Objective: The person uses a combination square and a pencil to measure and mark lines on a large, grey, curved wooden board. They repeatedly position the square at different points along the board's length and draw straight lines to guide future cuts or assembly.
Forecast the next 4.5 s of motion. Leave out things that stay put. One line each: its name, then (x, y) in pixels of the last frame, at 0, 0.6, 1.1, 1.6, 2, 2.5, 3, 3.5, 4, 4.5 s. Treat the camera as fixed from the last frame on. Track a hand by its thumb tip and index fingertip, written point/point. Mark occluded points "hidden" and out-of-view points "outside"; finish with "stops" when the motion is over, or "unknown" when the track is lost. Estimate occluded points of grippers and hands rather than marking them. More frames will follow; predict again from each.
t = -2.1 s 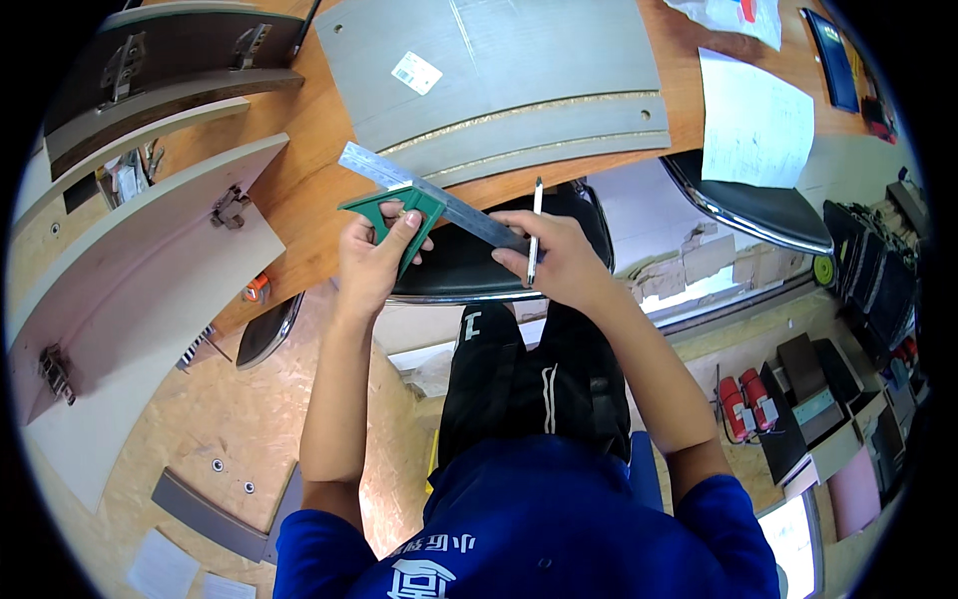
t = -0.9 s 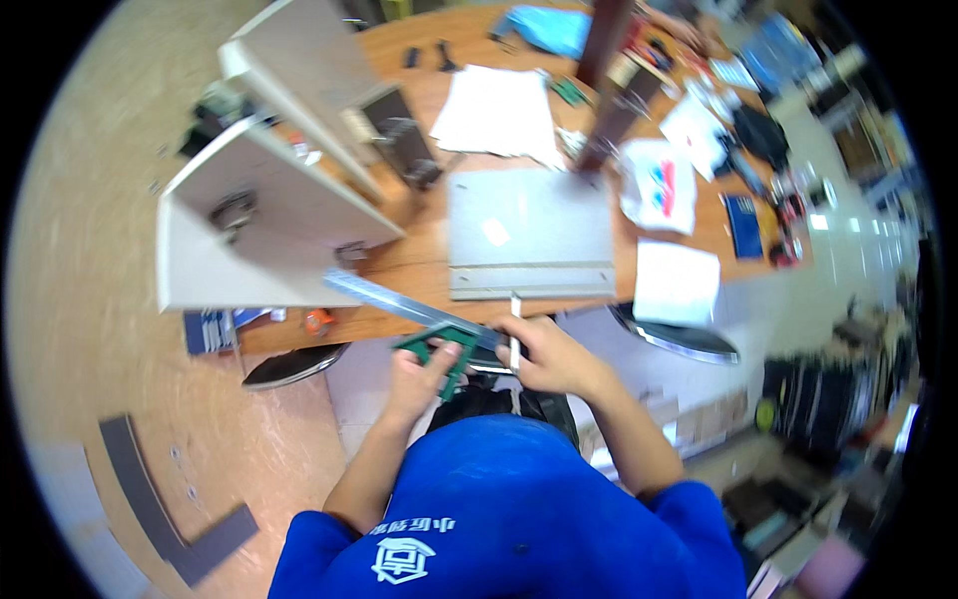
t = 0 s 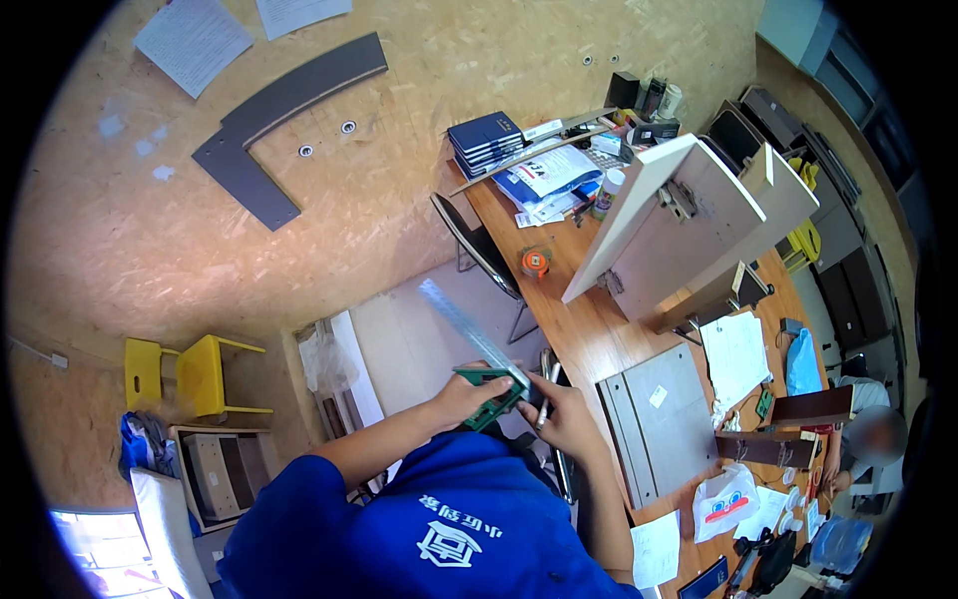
green combination square with steel ruler: (495, 377) (326, 294) (319, 209) (320, 194) stops
white pencil: (543, 406) (511, 356) (459, 355) (453, 349) (457, 350) (449, 349) stops
left hand: (510, 379)/(517, 370) (321, 288)/(324, 277) (317, 207)/(321, 205) (320, 190)/(325, 190) stops
right hand: (522, 408)/(525, 376) (484, 359)/(486, 340) (442, 362)/(443, 353) (439, 355)/(439, 348) (443, 356)/(443, 349) (437, 353)/(438, 347) stops

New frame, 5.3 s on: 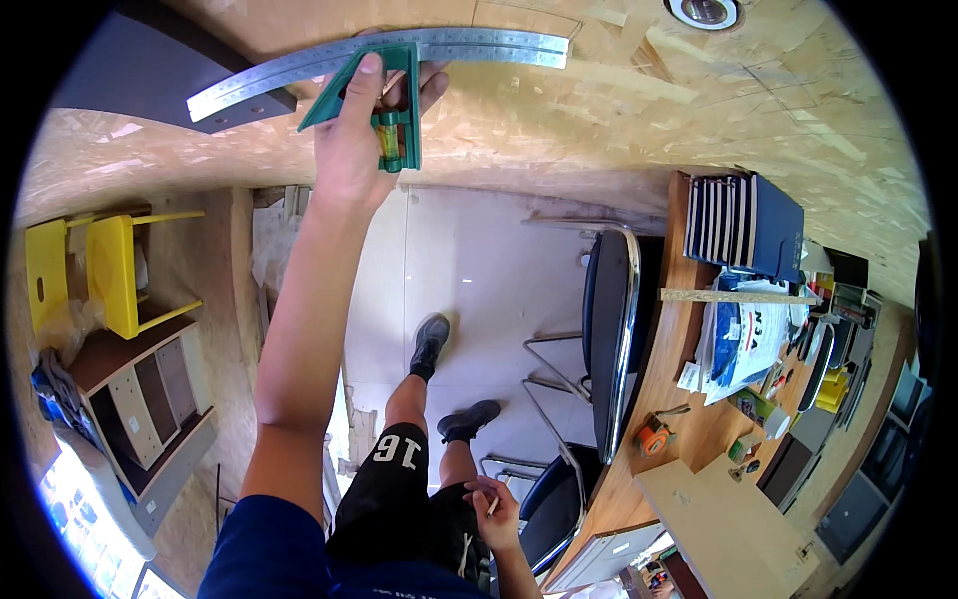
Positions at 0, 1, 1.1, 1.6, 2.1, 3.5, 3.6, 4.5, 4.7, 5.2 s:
green combination square with steel ruler: (377, 63) (374, 42) (375, 43) (379, 63) (379, 64) (375, 67) (377, 65) (405, 182) (499, 396) outside
white pencil: hidden (494, 501) (494, 502) hidden hidden (498, 497) hidden hidden hidden outside
left hand: (368, 57)/(395, 48) (359, 37)/(397, 19) (358, 35)/(397, 17) (373, 49)/(395, 39) (373, 53)/(397, 45) (367, 59)/(389, 48) (368, 58)/(390, 45) (401, 182)/(431, 169) (513, 407)/(517, 370) outside

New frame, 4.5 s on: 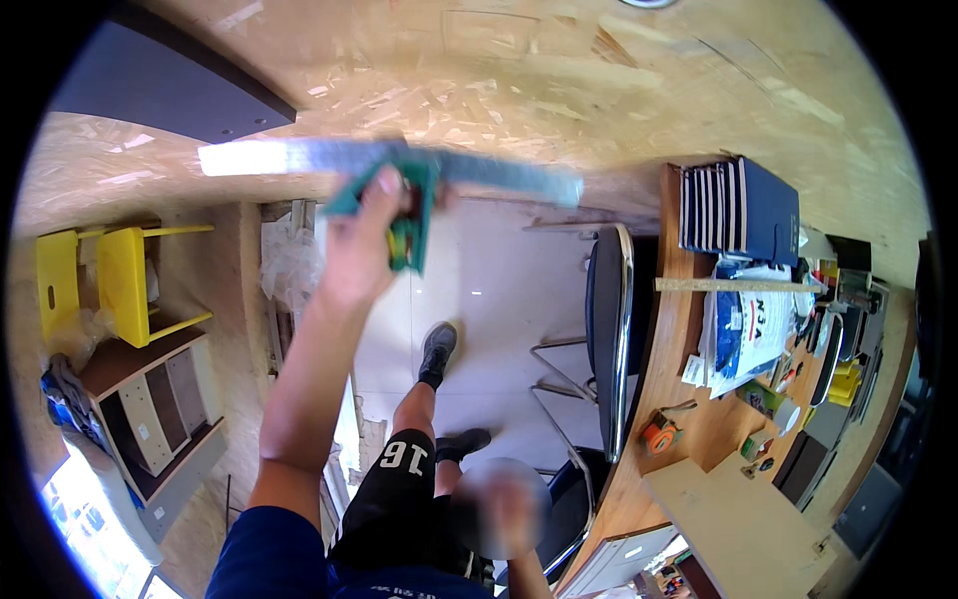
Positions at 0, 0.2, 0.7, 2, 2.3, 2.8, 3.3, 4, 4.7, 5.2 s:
green combination square with steel ruler: (392, 175) (492, 381) outside outside outside outside outside stops
left hand: (387, 174)/(417, 164) (505, 391)/(511, 357) outside outside outside outside outside outside outside outside
right hand: (492, 492)/(496, 475) (535, 509)/(549, 490) outside outside outside outside outside outside outside outside

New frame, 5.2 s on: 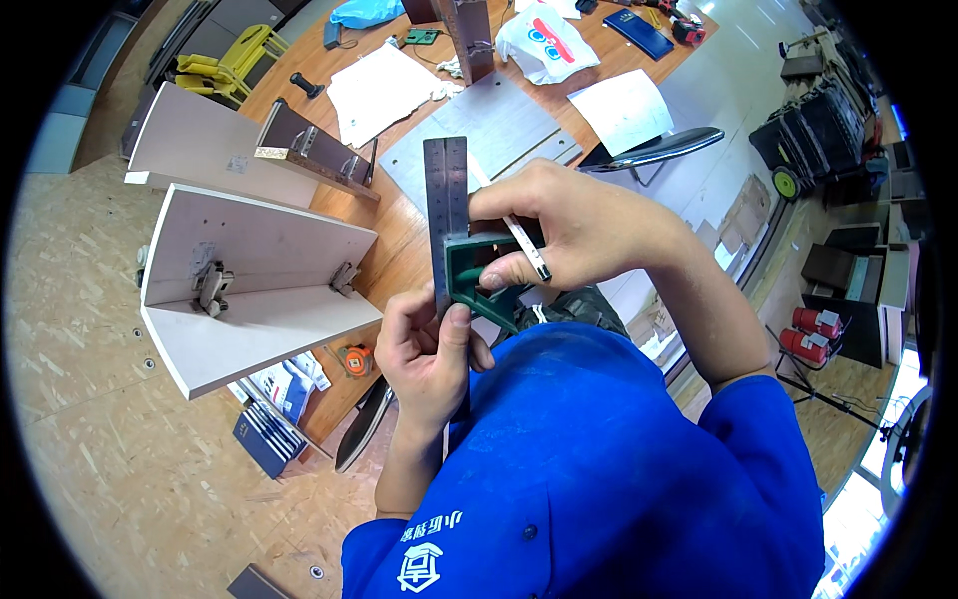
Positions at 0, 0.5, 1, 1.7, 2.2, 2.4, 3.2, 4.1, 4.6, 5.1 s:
green combination square with steel ruler: (458, 265) (458, 272) (480, 293) (463, 389) (390, 596) outside outside (351, 598) (379, 569) (376, 558)
white pencil: (510, 222) (504, 214) (520, 261) (464, 350) (451, 408) (445, 392) (441, 404) (445, 393) (452, 391) (464, 380)
left hand: (461, 311)/(442, 290) (463, 318)/(441, 295) (477, 330)/(467, 315) (482, 402)/(473, 401) (389, 594)/(393, 595) outside outside (351, 598)/outside (379, 569)/(383, 575) (379, 558)/(382, 565)
right hand: (495, 288)/(493, 253) (489, 290)/(479, 243) (505, 324)/(484, 277) (471, 380)/(458, 370) (460, 430)/(443, 427) (442, 411)/(432, 403) (437, 422)/(428, 413) (442, 411)/(434, 403) (449, 409)/(440, 401) (460, 398)/(452, 388)

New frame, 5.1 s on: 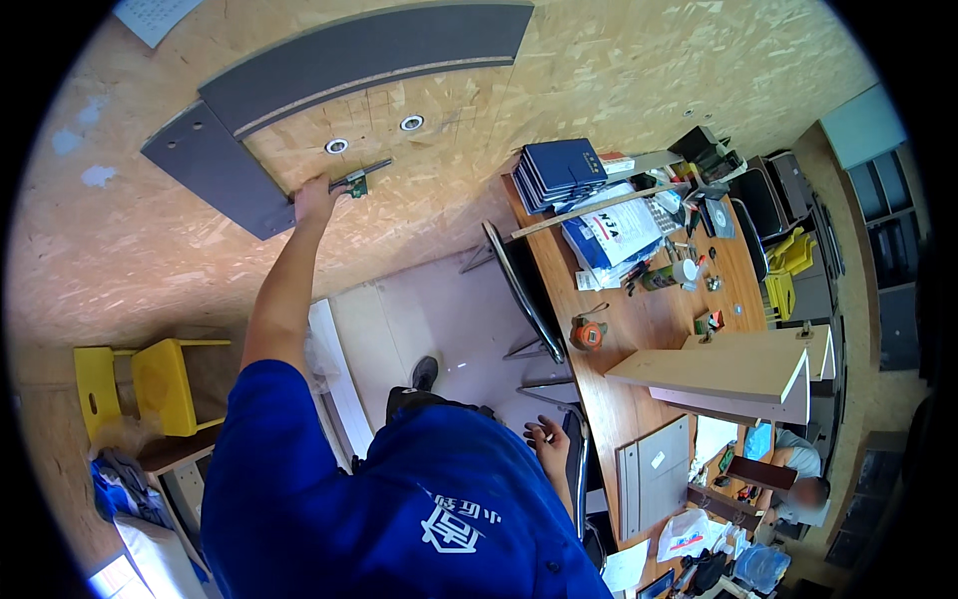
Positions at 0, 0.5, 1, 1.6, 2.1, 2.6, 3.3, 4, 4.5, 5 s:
green combination square with steel ruler: (343, 183) (343, 182) (337, 184) (459, 371) (687, 485) (654, 444) (654, 441) (684, 455) (631, 469) (621, 473)
white pencil: (548, 437) (545, 435) (540, 439) (567, 493) (565, 572) outside (484, 591) (474, 590) (608, 560) (632, 523)
left hand: (344, 188)/(327, 182) (344, 188)/(327, 187) (338, 188)/(321, 187) (455, 360)/(462, 350) (687, 482)/(688, 469) (657, 446)/(654, 433) (658, 444)/(655, 431) (687, 454)/(681, 450) (632, 468)/(623, 473) (622, 477)/(611, 466)
right hand: (534, 427)/(536, 416) (532, 423)/(534, 413) (524, 428)/(527, 418) (564, 480)/(567, 469) (572, 561)/(575, 557) outside (492, 583)/(489, 581) (481, 584)/(478, 581) (612, 548)/(616, 547) (629, 515)/(636, 511)

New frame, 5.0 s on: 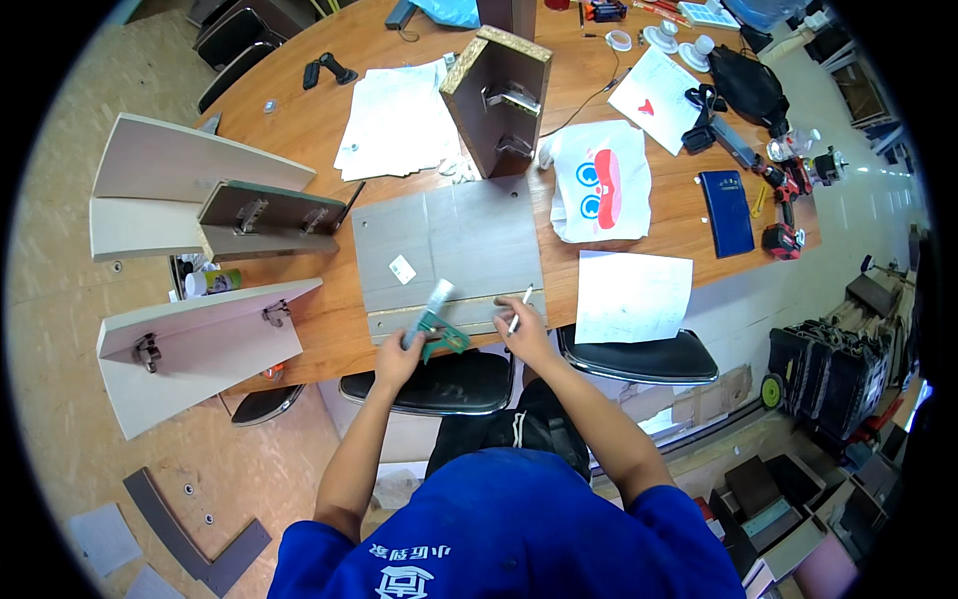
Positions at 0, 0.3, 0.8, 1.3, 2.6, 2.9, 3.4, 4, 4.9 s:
green combination square with steel ruler: (427, 325) (416, 325) (409, 318) (436, 331) (457, 330) (465, 336) (469, 329) (462, 330) (275, 521)
white pencil: (521, 308) (521, 335) (496, 319) (481, 320) hidden (507, 314) (515, 308) (507, 309) hidden
left hand: (421, 335)/(410, 343) (408, 329)/(413, 343) (409, 316)/(395, 323) (437, 341)/(443, 352) (457, 355)/(469, 361) (460, 353)/(475, 366) (469, 345)/(479, 362) (460, 340)/(472, 358) (277, 527)/(277, 532)
right hand: (496, 320)/(498, 302) (497, 344)/(498, 327) (470, 326)/(472, 308) (462, 329)/(458, 310) (486, 323)/(484, 308) (488, 317)/(487, 307) (495, 314)/(493, 306) (489, 313)/(488, 307) (508, 296)/(510, 280)

